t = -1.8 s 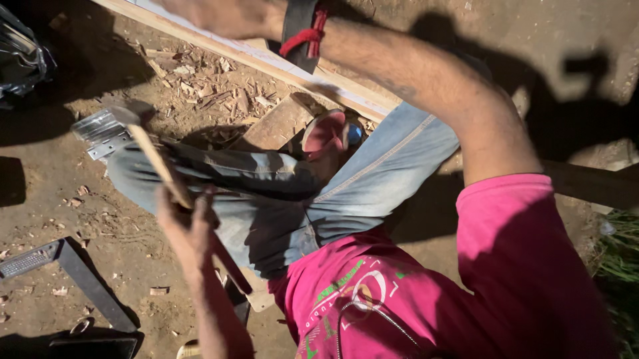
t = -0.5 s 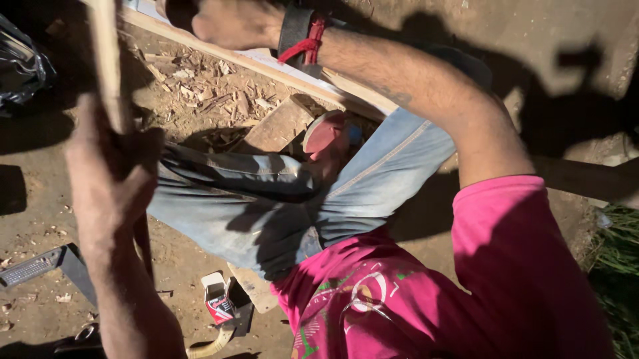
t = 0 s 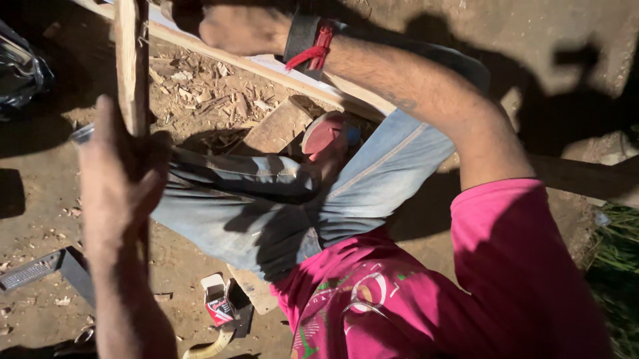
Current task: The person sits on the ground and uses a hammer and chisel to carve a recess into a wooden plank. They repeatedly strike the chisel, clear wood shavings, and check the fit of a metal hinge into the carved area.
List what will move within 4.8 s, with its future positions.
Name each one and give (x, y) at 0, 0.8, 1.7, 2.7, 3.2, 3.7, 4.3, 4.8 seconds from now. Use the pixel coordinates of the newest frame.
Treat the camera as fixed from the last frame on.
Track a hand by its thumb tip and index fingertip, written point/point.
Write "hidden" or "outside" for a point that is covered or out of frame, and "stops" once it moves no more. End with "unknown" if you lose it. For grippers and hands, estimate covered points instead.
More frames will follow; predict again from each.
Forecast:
wooden-handled hammer: (135, 100) (77, 99) (119, 96) (136, 100) (161, 100) (160, 171) (205, 192) (202, 191)
wide chisel with orange-red handle: hidden (175, 9) (184, 6) (204, 3) (207, 8) (439, 45) (333, 58) hidden
left hand: (136, 135)/(106, 114) (122, 127)/(96, 87) (146, 120)/(130, 93) (169, 129)/(144, 117) (173, 135)/(154, 109) (188, 187)/(172, 172) (226, 203)/(211, 196) (224, 200)/(208, 196)
right hand: (183, 23)/(197, 22) (173, 19)/(189, 20) (181, 24)/(198, 24) (195, 22)/(215, 25) (204, 22)/(224, 24) (452, 18)/(462, 21) (346, 63)/(342, 52) unknown

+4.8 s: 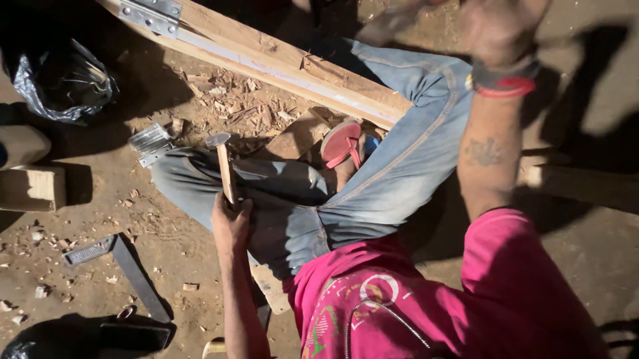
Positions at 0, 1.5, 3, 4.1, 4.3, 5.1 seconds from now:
wooden-handled hammer: (230, 191) (234, 191) (87, 115) outside (107, 18) (239, 10)
wide chisel with orange-red handle: hidden (383, 35) hidden (315, 8) (335, 21) (345, 24)
left hand: (248, 201)/(235, 197) (251, 200)/(235, 202) (191, 190)/(146, 161) (151, 77)/(146, 9) (134, 75)/(104, 5) (193, 73)/(179, 49)

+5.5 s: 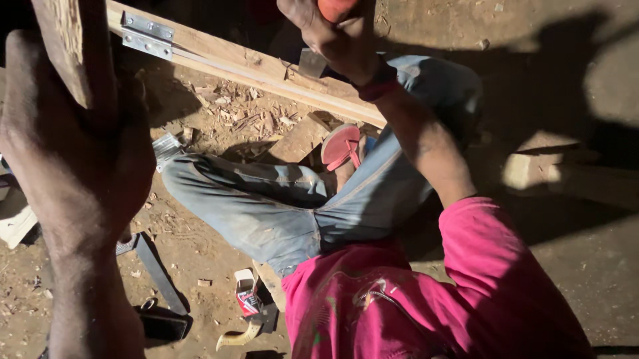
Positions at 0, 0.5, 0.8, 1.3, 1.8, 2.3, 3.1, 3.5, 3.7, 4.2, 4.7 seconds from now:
wooden-handled hammer: (85, 60) (55, 162) (134, 44) (124, 60) (56, 104) (144, 55) (222, 70) (266, 191) (277, 180) stops
wide chisel with orange-red handle: (324, 35) (327, 36) (331, 35) (329, 38) (331, 38) (324, 32) (351, 42) (351, 33) (351, 62) (208, 153) (293, 164)
left hand: (119, 100)/(77, 56) (90, 128)/(65, 87) (165, 73)/(153, 48) (151, 109)/(117, 103) (139, 90)/(105, 78) (161, 104)/(130, 100) (189, 130)/(177, 109) (274, 170)/(266, 168) (278, 154)/(263, 149) (253, 179)/(240, 158) (298, 193)/(286, 171)
right hand: outside/(307, 23) (293, 8)/(310, 29) (288, 14)/(313, 26) (298, 8)/(306, 19) (299, 15)/(316, 30) (292, 8)/(309, 26) outside/(344, 4) (348, 3)/outside (329, 71)/(333, 65) (303, 160)/(292, 153) (320, 124)/(351, 73)

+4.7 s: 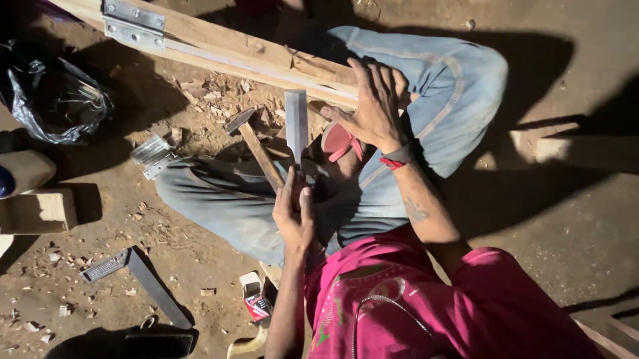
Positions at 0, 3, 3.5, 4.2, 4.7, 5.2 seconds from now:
wide chisel with orange-red handle: (298, 158) (329, 133) (330, 136) (324, 136) stops
left hand: (306, 188)/(291, 165) (333, 170)/(321, 144) (333, 174)/(322, 146) (324, 179)/(315, 145) (319, 177)/(311, 143) (318, 181)/(310, 142)
right hand: (324, 114)/(354, 58) (351, 92)/(370, 76) (348, 94)/(369, 67) (344, 94)/(370, 49) (332, 89)/(366, 42) (329, 87)/(361, 44)

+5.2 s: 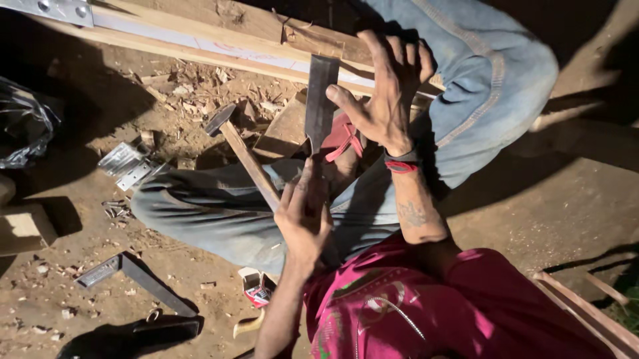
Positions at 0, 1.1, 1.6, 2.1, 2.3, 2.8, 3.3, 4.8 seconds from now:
wide chisel with orange-red handle: (316, 148) (315, 144) (302, 142) (305, 145) (310, 143) (295, 139) (293, 138) (293, 134)
left hand: (313, 197)/(303, 159) (316, 196)/(304, 158) (301, 188)/(292, 152) (313, 191)/(301, 158) (311, 185)/(300, 150) (301, 184)/(293, 153) (294, 181)/(288, 160) (291, 173)/(282, 157)
right hand: (324, 92)/(363, 32) (323, 87)/(359, 34) (319, 87)/(358, 33) (321, 82)/(357, 33) (321, 80)/(357, 32) (320, 82)/(357, 33) (317, 84)/(355, 36) (321, 76)/(354, 35)

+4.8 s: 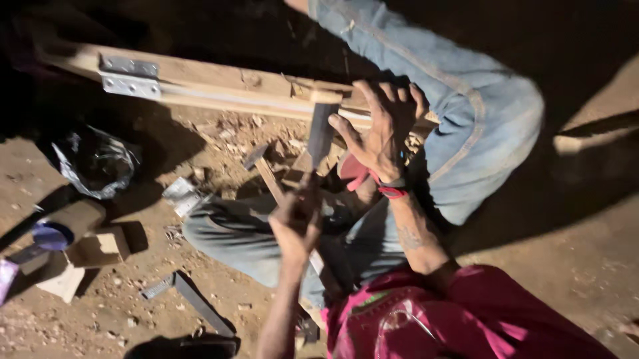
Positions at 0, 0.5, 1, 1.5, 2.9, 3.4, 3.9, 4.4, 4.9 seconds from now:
wide chisel with orange-red handle: (315, 168) (322, 185) (328, 177) (329, 174) (304, 167) (301, 197) (318, 179) stops
left hand: (313, 202)/(305, 188) (326, 216)/(313, 196) (336, 208)/(322, 188) (340, 204)/(325, 185) (307, 194)/(298, 178) (309, 224)/(299, 206) (323, 211)/(311, 190) stops
right hand: (331, 118)/(358, 82) (329, 131)/(357, 79) (329, 131)/(359, 75) (329, 126)/(362, 70) (321, 118)/(359, 82) (331, 97)/(329, 91) (327, 89)/(346, 38) (334, 99)/(350, 71) (313, 132)/(351, 73)

